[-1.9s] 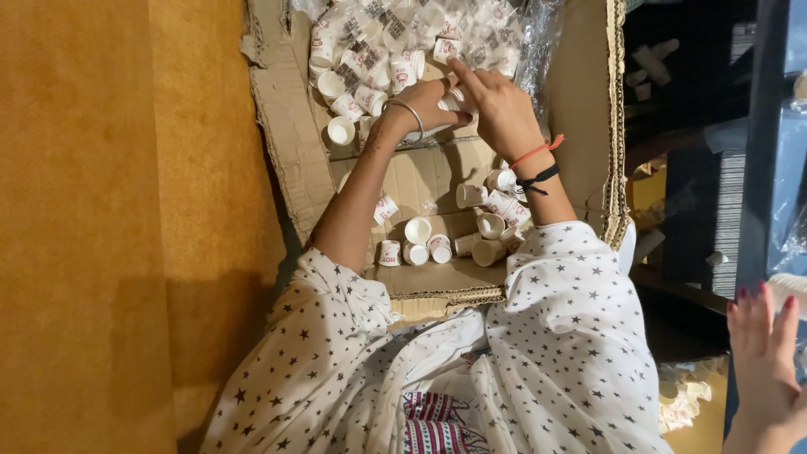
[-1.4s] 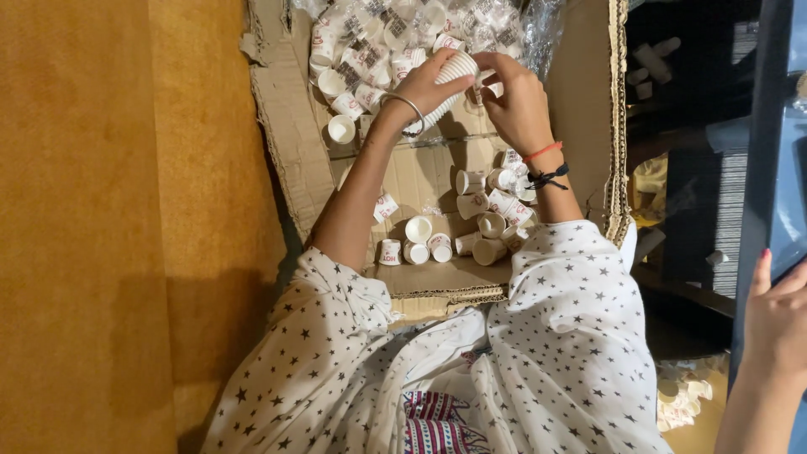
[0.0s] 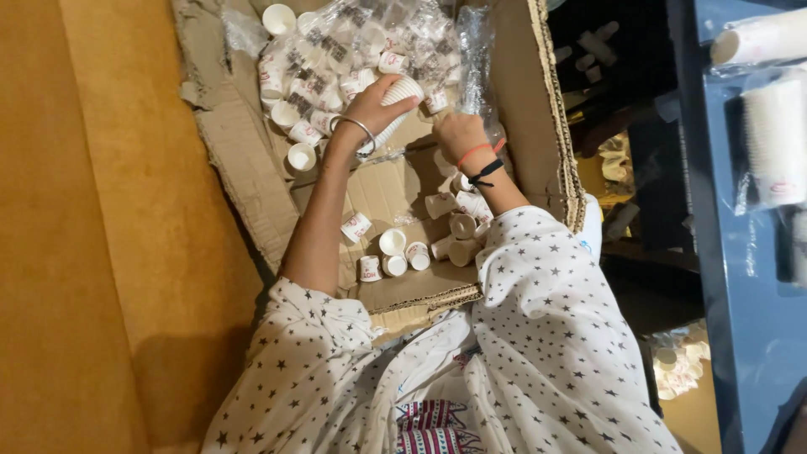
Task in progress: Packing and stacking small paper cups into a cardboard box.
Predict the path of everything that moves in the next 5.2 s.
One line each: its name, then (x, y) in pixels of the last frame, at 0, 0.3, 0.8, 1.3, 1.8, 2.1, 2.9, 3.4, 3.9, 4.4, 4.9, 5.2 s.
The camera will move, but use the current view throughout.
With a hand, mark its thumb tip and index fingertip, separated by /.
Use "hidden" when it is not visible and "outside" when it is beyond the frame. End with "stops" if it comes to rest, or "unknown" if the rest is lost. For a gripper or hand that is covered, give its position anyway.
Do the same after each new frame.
tall stack of white paper cups: (388, 113) (394, 122) (383, 96) (387, 94) (384, 94) (383, 93) (387, 95) (406, 98) (454, 78) (437, 79) (453, 70) (449, 78)
white paper cup with red print: (436, 100) (444, 81) hidden hidden hidden hidden hidden hidden hidden hidden hidden hidden
left hand: (417, 102)/(403, 78) (422, 113)/(420, 94) (406, 72)/(403, 60) (408, 69)/(406, 59) (404, 62)/(404, 53) (404, 62)/(404, 55) (405, 64)/(404, 57) (413, 66)/(404, 49) (408, 63)/(395, 49) (412, 76)/(403, 59) (423, 94)/(415, 29) (392, 61)/(387, 40)
right hand: (453, 136)/(451, 135) (463, 68)/(461, 65) (449, 53)/(446, 48) (468, 61)/(454, 63) (475, 77)/(472, 4) (450, 83)/(441, 58) (432, 93)/(429, 91) (381, 135)/(441, 25) (444, 113)/(448, 44) (434, 114)/(444, 45) (439, 93)/(468, 14) (433, 98)/(465, 19)

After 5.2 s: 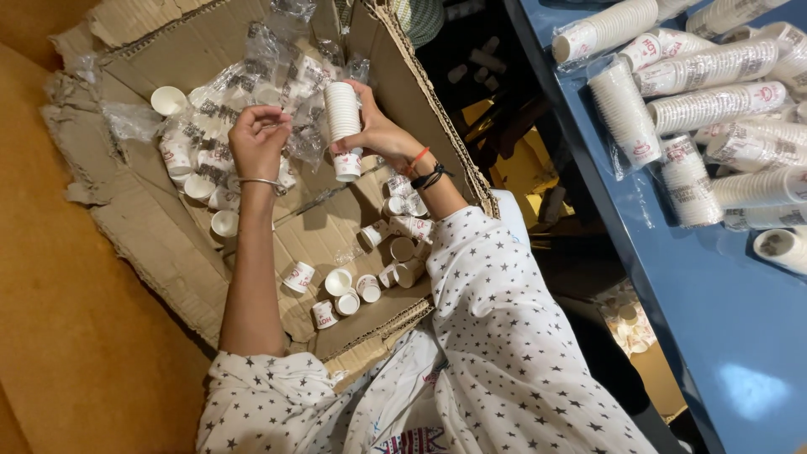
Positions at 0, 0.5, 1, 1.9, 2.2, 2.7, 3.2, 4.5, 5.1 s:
tall stack of white paper cups: (343, 130) (346, 123) (348, 116) (353, 111) (355, 113) (352, 116) (354, 109) (319, 114) (309, 134)
clear printed plastic sleeve: (303, 136) (309, 135) (312, 137) (303, 163) (316, 174) (306, 176) (308, 173) (313, 180) (311, 179)
left hand: (290, 126)/(279, 109) (296, 137)/(286, 120) (295, 129)/(296, 120) (305, 163)/(282, 134) (328, 149)/(320, 113) (310, 123)/(303, 127) (281, 138)/(293, 135) (312, 155)/(301, 93) (325, 159)/(323, 115)
right hand: (332, 150)/(343, 79) (336, 141)/(347, 73) (339, 131)/(352, 67) (347, 121)/(355, 65) (349, 122)/(355, 70) (348, 121)/(350, 69) (348, 115)/(357, 64) (328, 138)/(324, 113) (321, 158)/(315, 146)

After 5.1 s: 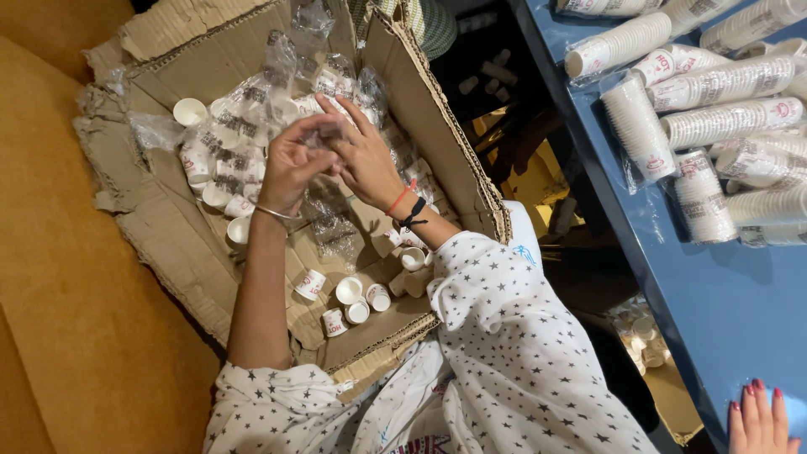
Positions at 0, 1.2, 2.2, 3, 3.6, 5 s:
tall stack of white paper cups: (325, 139) (317, 173) (328, 183) (313, 158) (393, 138) hidden
clear printed plastic sleeve: (325, 183) (314, 203) (328, 192) (310, 159) (384, 139) hidden
left hand: (340, 163)/(339, 121) (346, 169)/(327, 137) (342, 152)/(332, 145) (291, 139)/(264, 121) (281, 132)/(255, 110) (272, 150)/(233, 146)
right hand: (336, 162)/(330, 151) (336, 141)/(329, 142) (349, 136)/(338, 125) (321, 187)/(323, 143) (400, 162)/(416, 122) (390, 170)/(389, 155)

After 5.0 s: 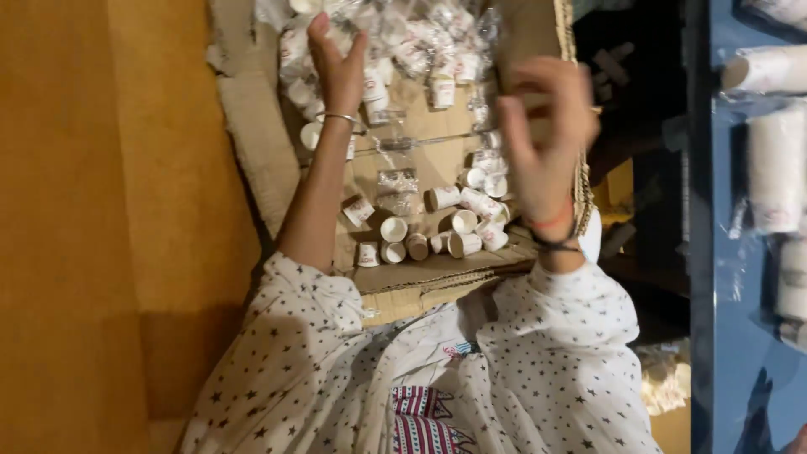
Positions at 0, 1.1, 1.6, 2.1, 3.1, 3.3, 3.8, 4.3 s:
bunch of clear plastic sleeves: (410, 32) (410, 32) (410, 32) (413, 37) (412, 61) (432, 46) (453, 52) (407, 54)
left hand: (362, 34)/(323, 13) (349, 88)/(328, 55) (371, 150)/(360, 135) (377, 55)/(340, 7) (371, 115)/(355, 111) (393, 73)/(387, 15) (413, 101)/(411, 42) (328, 17)/(321, 21)
right hand: (508, 93)/(515, 75) (448, 152)/(478, 118) (432, 162)/(428, 157) (481, 46)/(468, 31) (406, 208)/(374, 193) (405, 119)/(397, 76) (491, 47)/(492, 46) (424, 194)/(440, 177)

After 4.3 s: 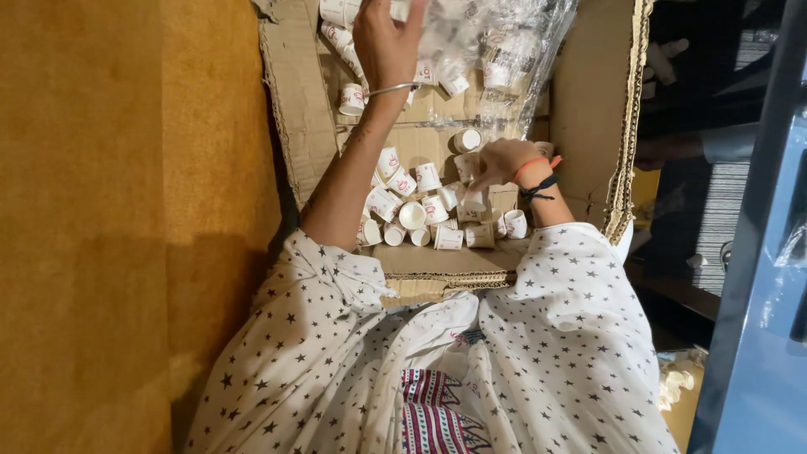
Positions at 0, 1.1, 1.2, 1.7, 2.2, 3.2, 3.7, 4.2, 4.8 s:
bunch of clear plastic sleeves: (485, 44) (495, 56) (497, 56) (490, 56) (495, 54) (513, 12) (522, 6) (515, 9) (512, 41)
short stack of white paper cups: (473, 204) (473, 204) (473, 204) (461, 204) (460, 213) (483, 121) (499, 117) (489, 114) (484, 133)
left hand: outside outside/(414, 3) outside/(415, 3) outside/(417, 7) outside (442, 7)/outside (445, 9)/outside (445, 14)/outside (444, 23)/outside
right hand: (472, 193)/(490, 178) (517, 204)/(522, 193) (512, 205)/(519, 196) (472, 199)/(468, 183) (478, 226)/(441, 204) outside (496, 160)/(505, 116) (475, 139)/(489, 98) (479, 158)/(482, 119)

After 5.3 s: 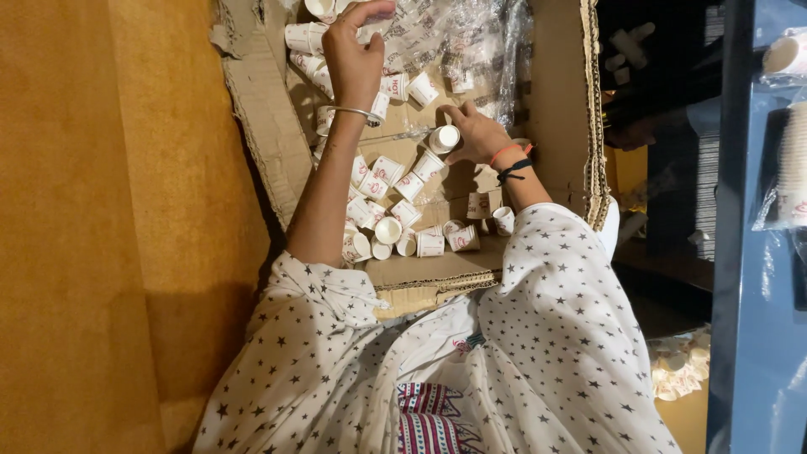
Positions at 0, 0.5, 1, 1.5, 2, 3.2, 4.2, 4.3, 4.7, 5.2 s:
bunch of clear plastic sleeves: (454, 40) (456, 42) (456, 44) (452, 45) (450, 46) (453, 55) (456, 57) (454, 58) (450, 60) (448, 62)
short stack of white paper cups: (443, 140) (452, 119) (445, 164) (416, 177) (380, 160) (445, 198) (439, 206) (436, 209) (406, 164) (401, 161)
white paper cup with red print: (427, 165) (427, 165) (427, 165) (402, 175) hidden hidden hidden hidden hidden hidden
left hand: (380, 33)/(389, 6) (380, 33)/(389, 6) (380, 33)/(387, 8) (380, 34)/(385, 9) (379, 35)/(380, 13) (382, 39)/(372, 28) (386, 37)/(377, 28) (385, 38)/(375, 28) (381, 40)/(366, 36) (379, 44)/(363, 43)
right hand: (450, 162)/(441, 108) (448, 142)/(454, 102) (460, 183)/(443, 151) (428, 192)/(419, 166) (387, 190)/(373, 147) (442, 193)/(430, 178) (438, 210)/(425, 188) (436, 220)/(421, 200) (411, 178)/(400, 159) (393, 175)/(381, 154)

